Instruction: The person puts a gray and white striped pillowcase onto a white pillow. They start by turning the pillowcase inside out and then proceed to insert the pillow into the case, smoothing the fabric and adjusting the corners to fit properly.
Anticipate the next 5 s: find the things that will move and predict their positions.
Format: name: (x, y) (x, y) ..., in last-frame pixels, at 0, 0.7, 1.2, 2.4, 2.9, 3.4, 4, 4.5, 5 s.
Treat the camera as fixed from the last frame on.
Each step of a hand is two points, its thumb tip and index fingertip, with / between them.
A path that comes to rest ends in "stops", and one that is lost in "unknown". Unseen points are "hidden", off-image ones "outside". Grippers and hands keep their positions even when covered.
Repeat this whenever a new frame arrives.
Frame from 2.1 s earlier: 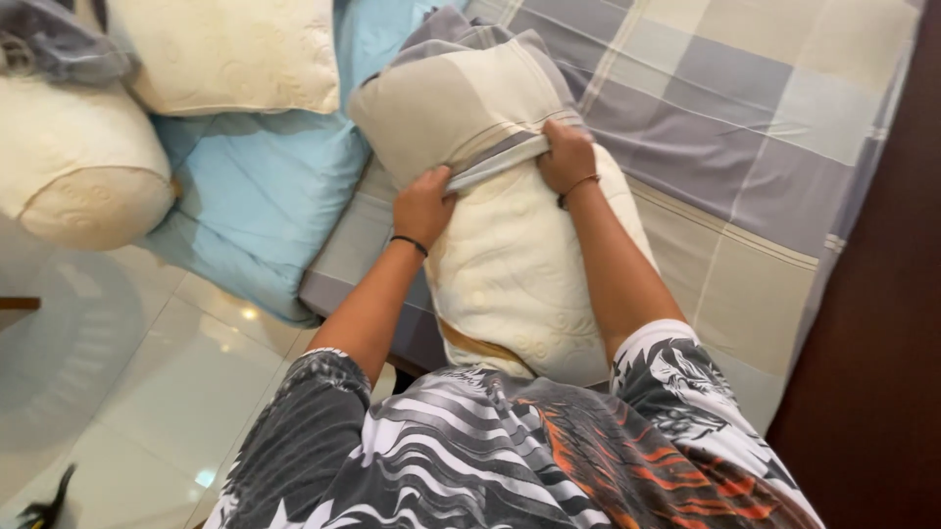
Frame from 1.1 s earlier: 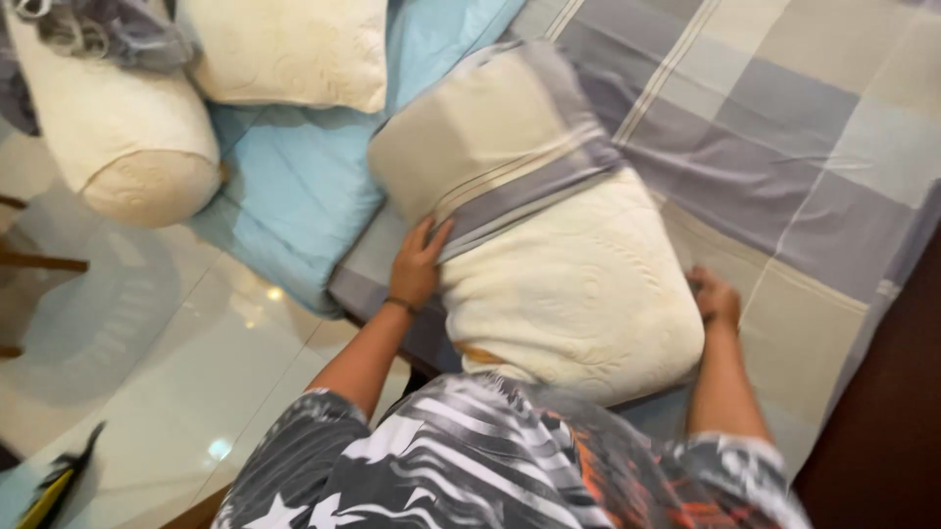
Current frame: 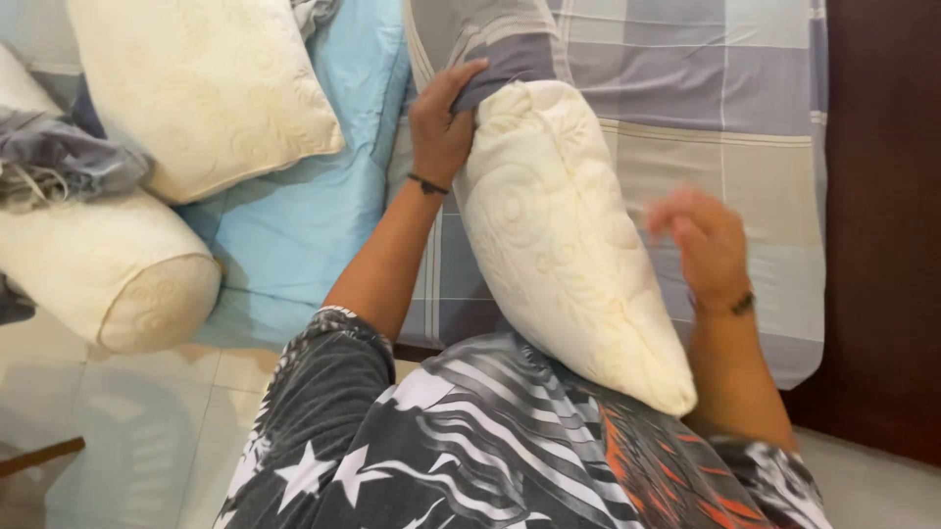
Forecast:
cream white pillow: (559, 220) (538, 219) (525, 249) (506, 223) (494, 229) (490, 234) (489, 233) (490, 240) (487, 252)
gray striped pillowcase: (485, 37) (485, 93) (470, 114) (499, 105) (491, 112) (490, 114) (483, 128) (487, 136) (479, 118)
left hand: (470, 99)/(485, 61) (447, 160)/(450, 158) (432, 219)/(422, 225) (519, 240)/(514, 201) (500, 251)/(496, 216) (494, 252)/(490, 218) (495, 253)/(490, 218) (496, 256)/(491, 223) (490, 276)/(484, 243)
right hand: (668, 236)/(660, 232) (469, 237)/(466, 176) (478, 218)/(475, 189) (576, 248)/(573, 230) (552, 151)/(553, 148) (551, 188)/(552, 189) (556, 163)/(555, 154) (569, 192)/(568, 194) (549, 127)/(550, 117)

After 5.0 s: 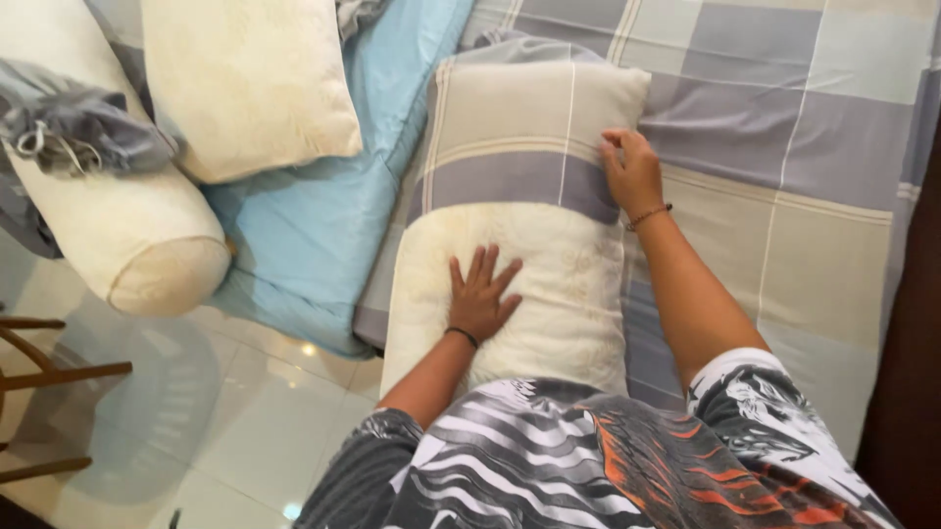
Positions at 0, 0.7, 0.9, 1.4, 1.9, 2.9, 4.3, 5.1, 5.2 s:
cream white pillow: (518, 272) (514, 278) (515, 290) (518, 279) (513, 290) (563, 276) (548, 287) (536, 299) (534, 299)
gray striped pillowcase: (526, 129) (520, 127) (522, 125) (528, 131) (535, 134) (576, 119) (553, 121) (541, 140) (552, 138)
left hand: (517, 297)/(515, 262) (520, 302)/(518, 268) (520, 301)/(518, 268) (530, 305)/(528, 269) (534, 307)/(536, 270) (493, 126)/(489, 104) (547, 238)/(520, 180) (501, 242)/(473, 192) (502, 242)/(475, 191)
right hand: (603, 147)/(605, 136) (581, 119)/(585, 121) (560, 177)/(564, 177) (572, 118)/(580, 121) (505, 150)/(513, 150) (578, 261)/(598, 220) (590, 246)/(594, 217) (650, 189)/(649, 190) (655, 209)/(653, 210)

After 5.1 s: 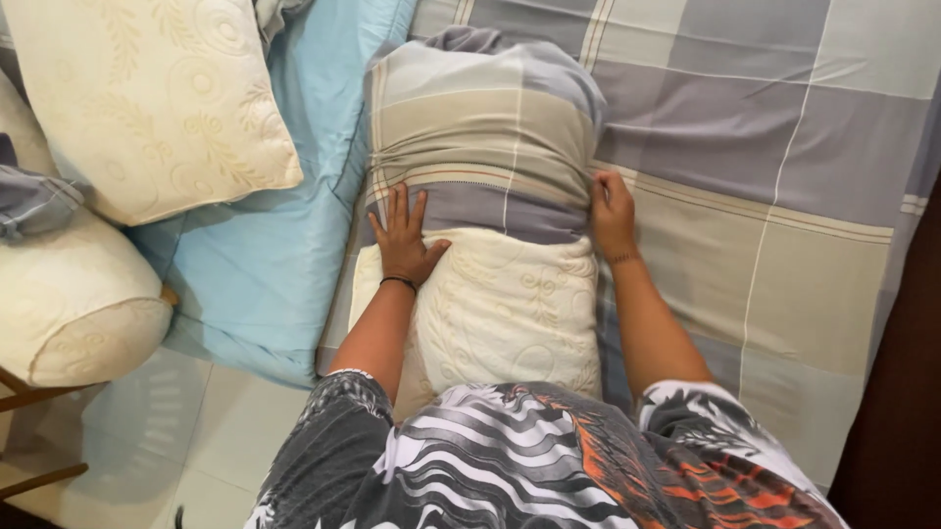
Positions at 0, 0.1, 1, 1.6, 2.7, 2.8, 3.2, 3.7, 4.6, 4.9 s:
cream white pillow: (493, 294) (490, 294) (485, 279) (472, 297) (480, 298) (476, 297) (479, 296) (469, 295) (480, 307) (481, 311)
gray striped pillowcase: (485, 135) (495, 133) (488, 112) (484, 135) (477, 146) (476, 144) (497, 148) (476, 144) (468, 145) (469, 150)
left hand: (455, 239)/(422, 190) (455, 239)/(424, 190) (460, 224)/(428, 177) (453, 222)/(414, 174) (463, 255)/(461, 248) (456, 255)/(455, 246) (399, 194)/(403, 184) (393, 245)/(396, 242) (476, 219)/(452, 176) (478, 222)/(456, 181)
right hand: (597, 179)/(596, 179) (602, 199)/(601, 200) (524, 241)/(542, 219) (529, 264)/(532, 264) (537, 270)/(554, 272) (538, 275)/(555, 276) (535, 274)/(554, 276) (538, 274)/(554, 275) (550, 133)/(549, 116) (576, 85)/(576, 81)

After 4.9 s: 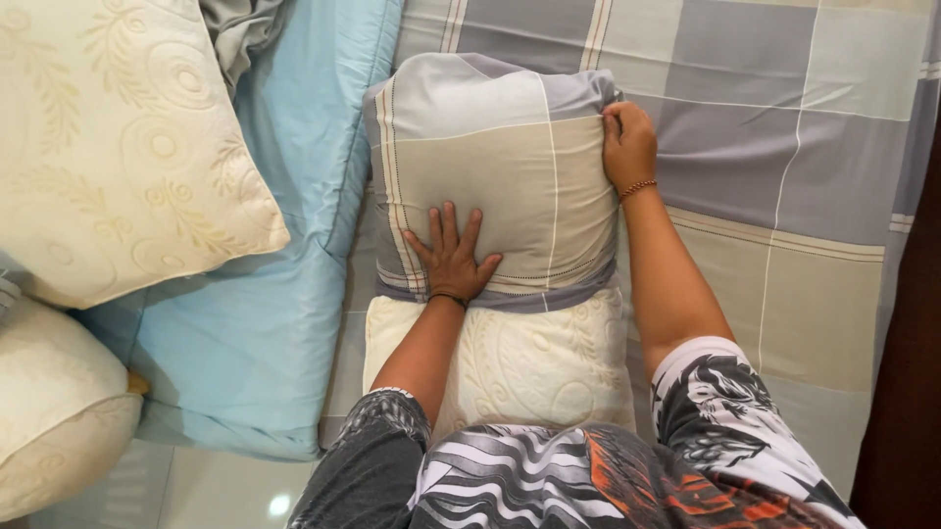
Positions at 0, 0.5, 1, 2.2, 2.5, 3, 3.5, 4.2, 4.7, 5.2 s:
gray striped pillowcase: (493, 179) (500, 180) (494, 182) (503, 187) (508, 191) (508, 191) (514, 192) (535, 187) (538, 191) (522, 190)
left hand: (501, 254)/(476, 211) (497, 254)/(474, 212) (490, 256)/(466, 215) (481, 258)/(458, 218) (490, 259)/(469, 216) (497, 256)/(476, 214) (505, 251)/(485, 208) (427, 137)/(426, 135) (408, 168)/(407, 167) (437, 240)/(414, 253)
right hand: (611, 114)/(610, 110) (628, 197)/(625, 194) (614, 151)/(615, 149) (615, 231)/(612, 236) (612, 214)/(619, 219) (566, 149)/(572, 150) (530, 225)/(551, 194) (563, 234)/(608, 196) (565, 237)/(600, 196) (568, 238)/(597, 195)

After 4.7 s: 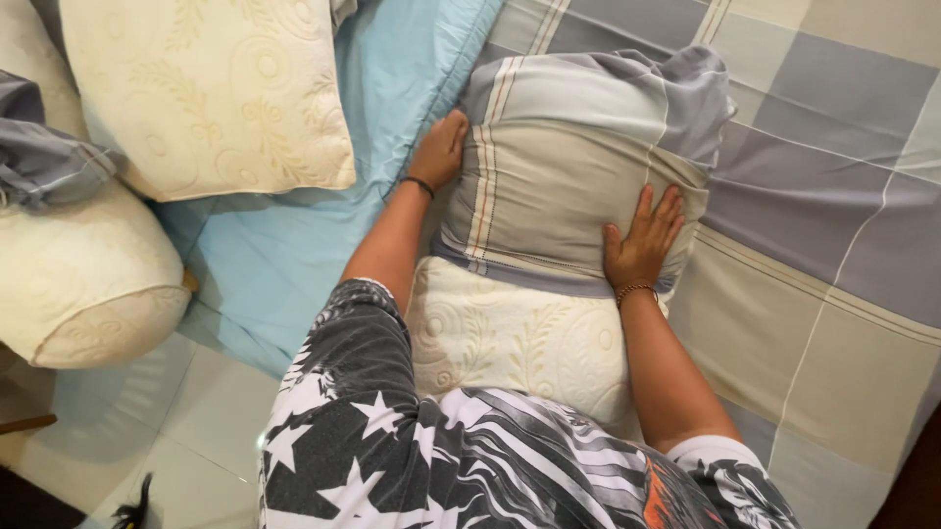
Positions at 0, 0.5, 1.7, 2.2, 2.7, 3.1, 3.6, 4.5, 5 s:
cream white pillow: (522, 331) (516, 327) (536, 328) (537, 331) (528, 332) (533, 335) (555, 296) (561, 307) (554, 315)
gray striped pillowcase: (585, 169) (571, 163) (563, 161) (562, 162) (572, 167) (580, 176) (590, 144) (581, 178) (587, 174)
left hand: (460, 125)/(460, 125) (478, 196)/(452, 207) (497, 217)/(487, 192) (482, 211)/(474, 188) (483, 206)/(480, 181) (478, 233)/(474, 230) (464, 301)/(438, 261) (547, 300)/(532, 256) (547, 307)/(537, 264)
right hand: (603, 219)/(647, 184) (606, 222)/(644, 183) (638, 214)/(662, 186) (653, 238)/(653, 239) (626, 259)/(627, 250) (641, 306)/(641, 299) (666, 317)/(641, 305) (569, 312)/(559, 292) (632, 280)/(626, 265)

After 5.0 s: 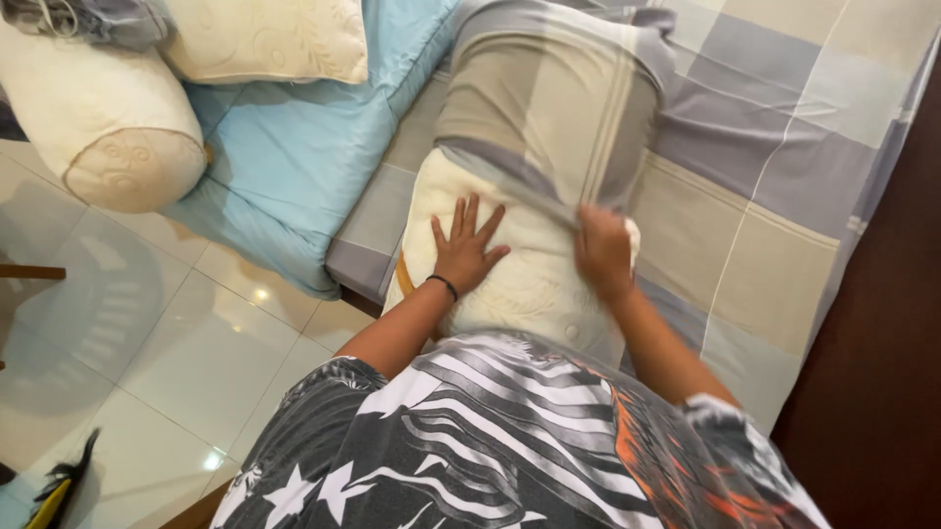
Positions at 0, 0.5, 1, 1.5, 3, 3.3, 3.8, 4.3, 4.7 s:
cream white pillow: (518, 257) (526, 234) (539, 261) (516, 257) (527, 270) (519, 272) (522, 282) stops
gray striped pillowcase: (551, 106) (572, 84) (574, 104) (530, 106) (560, 110) (562, 111) (557, 114) (561, 115) (577, 117)
left hand: (511, 250)/(503, 208) (506, 139)/(513, 111) (519, 200)/(499, 186) (474, 212)/(468, 205) (523, 239)/(515, 194) (522, 249)/(513, 205) (522, 249)/(513, 205) (519, 247)/(511, 206) (515, 247)/(503, 215)
right hand: (589, 221)/(584, 207) (578, 228)/(589, 211) (507, 241)/(524, 199) (586, 196)/(594, 171) (671, 108)/(672, 100) (660, 93)/(661, 92) (650, 94)/(653, 88) (652, 127)/(651, 127) (634, 213)/(632, 213)

